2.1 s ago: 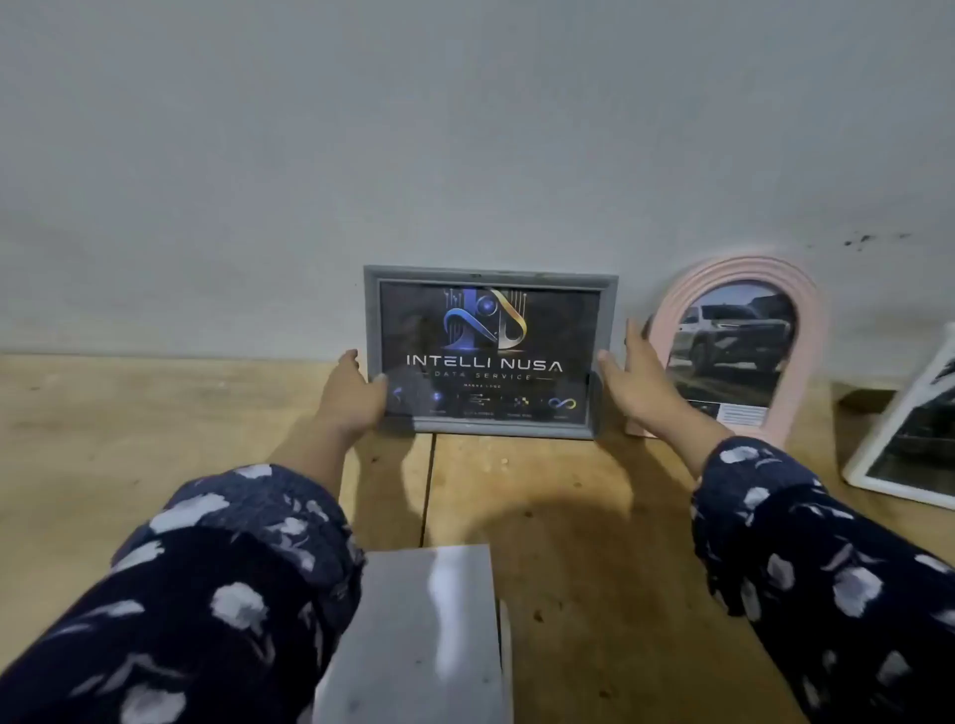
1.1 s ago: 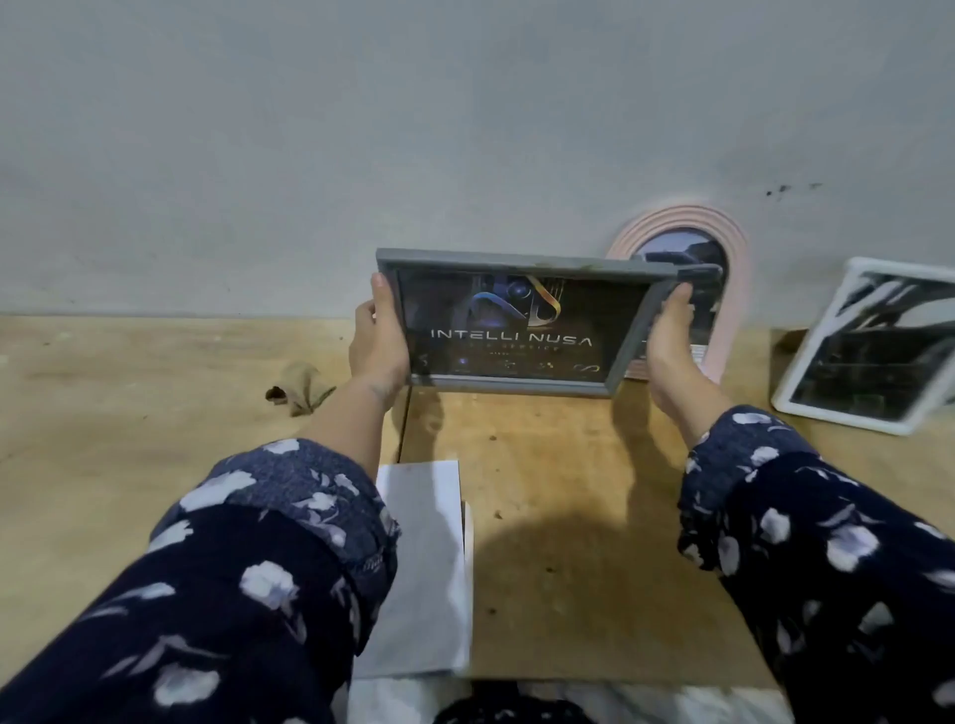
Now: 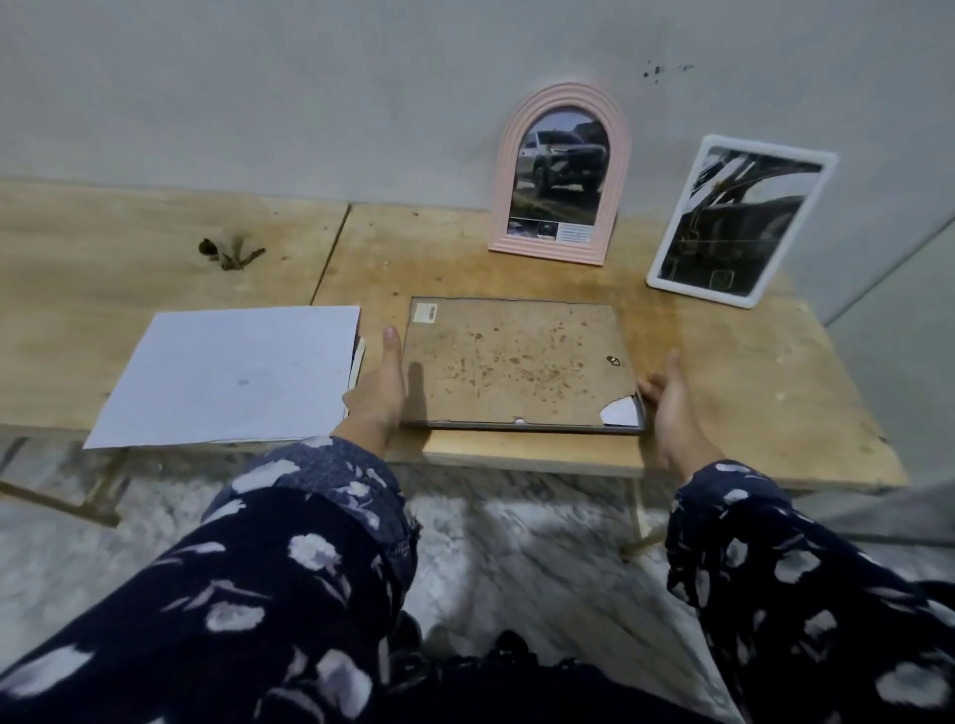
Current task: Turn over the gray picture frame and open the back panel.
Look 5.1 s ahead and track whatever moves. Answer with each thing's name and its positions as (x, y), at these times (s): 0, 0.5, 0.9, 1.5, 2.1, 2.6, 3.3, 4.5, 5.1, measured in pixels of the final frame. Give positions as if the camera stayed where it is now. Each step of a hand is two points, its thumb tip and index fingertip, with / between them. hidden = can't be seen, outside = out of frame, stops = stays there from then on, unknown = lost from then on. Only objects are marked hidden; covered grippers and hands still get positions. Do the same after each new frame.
left hand: (393, 320)/(393, 375) (517, 389)/(499, 361) (615, 414)/(598, 376) (603, 397)/(598, 369) (615, 392)/(600, 394) (605, 399)/(593, 385) (535, 416)/(530, 365) (516, 418)/(512, 365) (465, 406)/(465, 364)
right hand: (670, 354)/(636, 377) (659, 415)/(661, 404) (644, 423)/(634, 419) (637, 415)/(637, 416) (636, 395)/(643, 374) (637, 387)/(622, 382) (643, 391)/(624, 381) (564, 408)/(536, 370) (541, 418)/(526, 373)

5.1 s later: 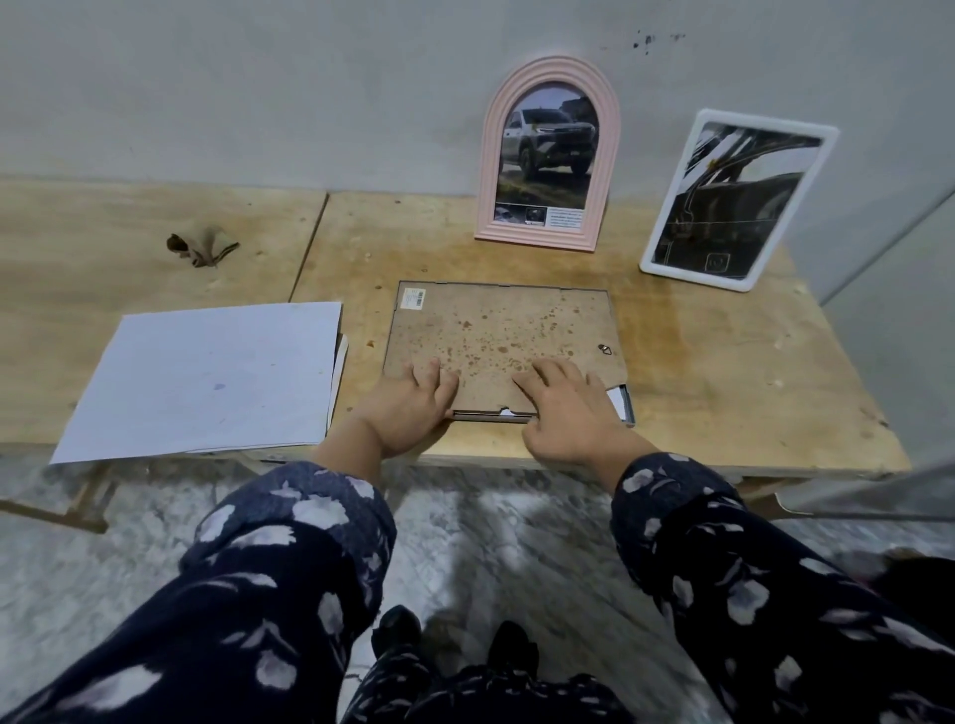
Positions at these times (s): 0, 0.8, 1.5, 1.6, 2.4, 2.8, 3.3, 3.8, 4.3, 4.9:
brown speckled back panel: (506, 348) (498, 343) (488, 333) (486, 332) (474, 336) (469, 331) (474, 336) stops
left hand: (453, 404)/(453, 360) (438, 412)/(426, 358) (432, 416)/(409, 338) (436, 416)/(409, 335) (435, 414)/(409, 348) (436, 414)/(405, 340) (414, 408)/(389, 341) (417, 411)/(390, 347) (392, 383)/(388, 349) (403, 343)/(395, 344)
right hand: (534, 415)/(517, 368) (497, 401)/(474, 379) (496, 392)/(489, 396) (491, 389)/(486, 389) (499, 397)/(480, 402) (491, 395)/(480, 392) (489, 405)/(470, 377) (502, 395)/(485, 379) (498, 389)/(472, 364) (568, 411)/(578, 365)

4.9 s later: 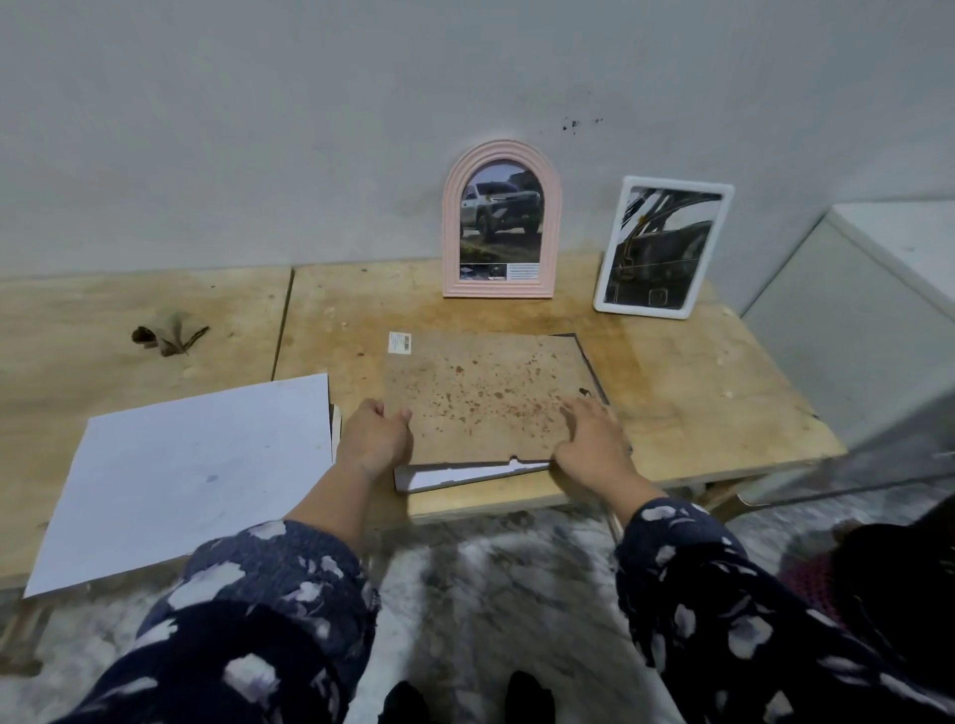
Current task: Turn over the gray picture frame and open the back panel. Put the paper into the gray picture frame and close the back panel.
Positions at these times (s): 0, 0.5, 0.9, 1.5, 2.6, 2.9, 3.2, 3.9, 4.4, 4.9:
brown speckled back panel: (486, 397) (535, 373) (743, 389) (799, 388) (714, 373) stops
paper with dark logo print and white back: (463, 475) (463, 475) (463, 475) (463, 475) (489, 420) (489, 423) (495, 417) (344, 358) (67, 416) outside
left hand: (402, 406)/(391, 408) (413, 374)/(419, 378) (605, 393)/(580, 390) (696, 429)/(659, 397) (461, 391)/(417, 359) (453, 402)/(413, 366) (453, 401)/(416, 370) (198, 383)/(183, 370) outside outside
right hand: (565, 447)/(564, 404) (649, 392)/(651, 376) (814, 420)/(793, 404) (804, 407)/(811, 383) (554, 369)/(559, 339) (558, 370)/(554, 337) (578, 361)/(554, 345) (441, 336)/(446, 328) (175, 338)/(165, 330) (59, 360)/(47, 325)

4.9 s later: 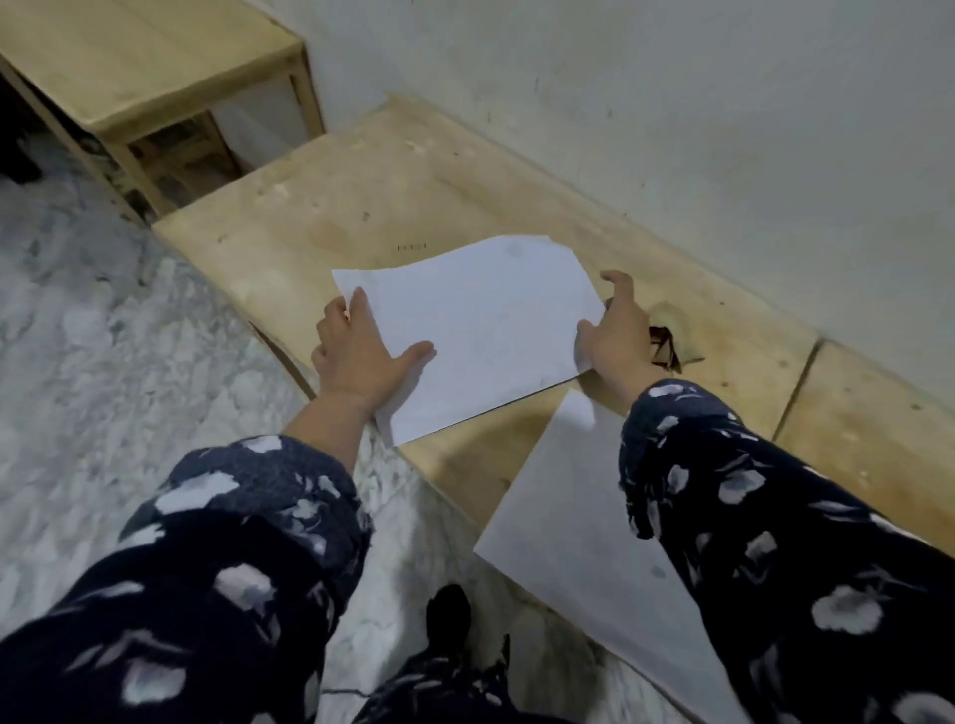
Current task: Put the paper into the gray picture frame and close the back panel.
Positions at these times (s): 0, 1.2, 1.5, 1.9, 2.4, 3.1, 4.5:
white paper with blue logo: (597, 545) (627, 520) (624, 518) (632, 536) (754, 481) outside outside
left hand: (429, 338)/(356, 287) (591, 479)/(559, 422) (585, 486)/(558, 426) (578, 446)/(564, 458) (725, 398)/(688, 390) outside outside
right hand: (592, 319)/(602, 276) (736, 558)/(776, 500) (737, 566)/(784, 509) (782, 570)/(842, 527) outside outside outside

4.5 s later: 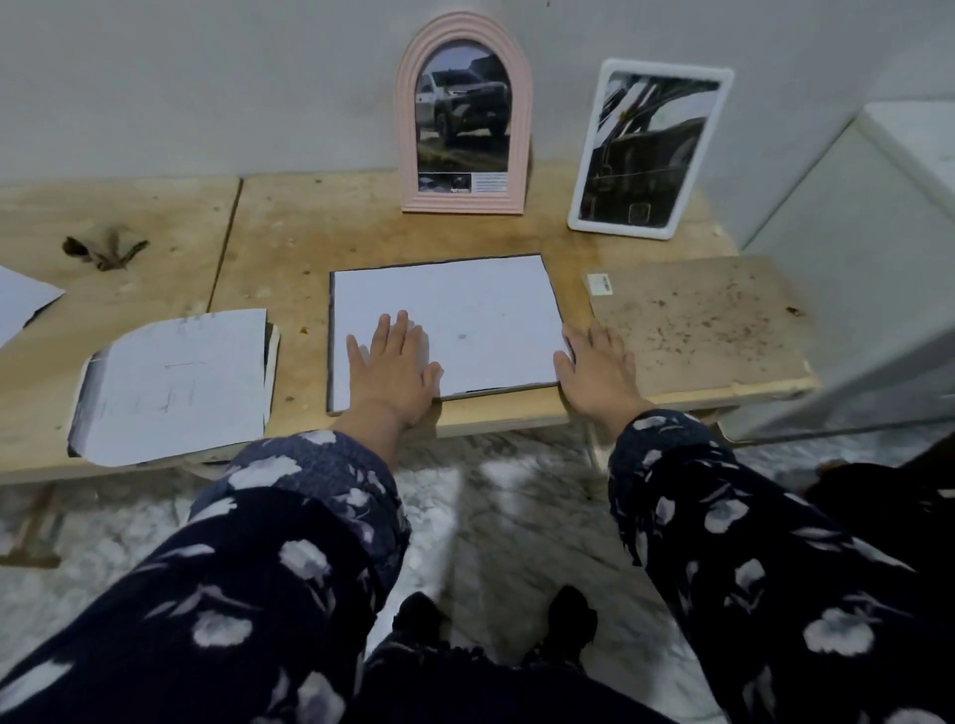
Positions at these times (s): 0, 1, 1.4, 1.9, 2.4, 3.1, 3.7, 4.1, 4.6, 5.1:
brown speckled back panel: (698, 324) (661, 328) (678, 318) (624, 277) (462, 299) (448, 326) (443, 328) stops
white paper with blue logo: (445, 328) (414, 335) (414, 335) (414, 335) (414, 335) hidden hidden hidden hidden hidden
left hand: (431, 357)/(413, 317) (663, 356)/(616, 323) (662, 353)/(613, 320) (577, 314)/(524, 287) (394, 347)/(345, 317) (389, 371)/(359, 339) (421, 383)/(358, 331) (418, 382)/(358, 337) (418, 380)/(343, 337) (417, 382)/(340, 334)
right hand: (562, 348)/(570, 322) (797, 333)/(824, 316) (845, 337)/(838, 316) (792, 312)/(785, 284) (585, 333)/(587, 301) (525, 342)/(572, 324) (577, 375)/(570, 321) (576, 375)/(557, 320) (531, 367)/(558, 322) (527, 371)/(552, 323)

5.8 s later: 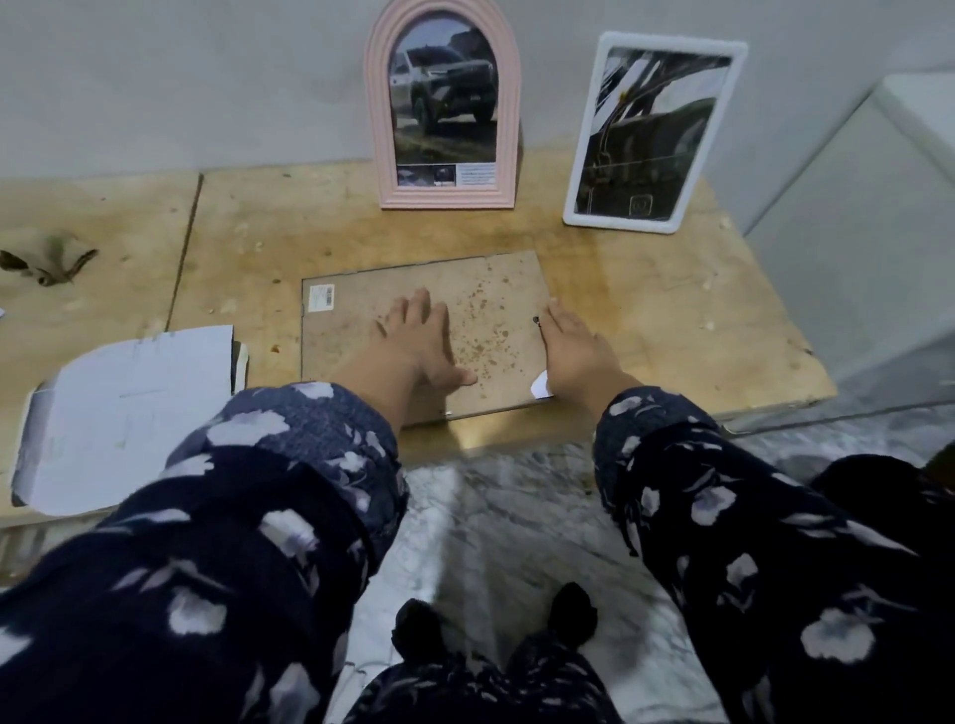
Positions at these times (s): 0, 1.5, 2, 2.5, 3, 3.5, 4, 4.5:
gray picture frame: (427, 337) (427, 337) (427, 337) (428, 341) (415, 234) (420, 300) (422, 321) (411, 328)
white paper with blue logo: hidden hidden hidden hidden (384, 242) (401, 299) (414, 310) (404, 319)
left hand: (472, 375)/(439, 297) (367, 401)/(333, 298) (366, 397)/(330, 305) (363, 380)/(304, 374) (160, 216)/(262, 242) (265, 248)/(309, 286) (318, 284)/(296, 317) (294, 312)/(274, 327)
right hand: (555, 370)/(545, 304) (414, 369)/(399, 283) (412, 377)/(408, 296) (538, 324)/(537, 324) (632, 173)/(578, 201) (573, 210)/(529, 266) (534, 243)/(543, 282) (479, 283)/(499, 254)

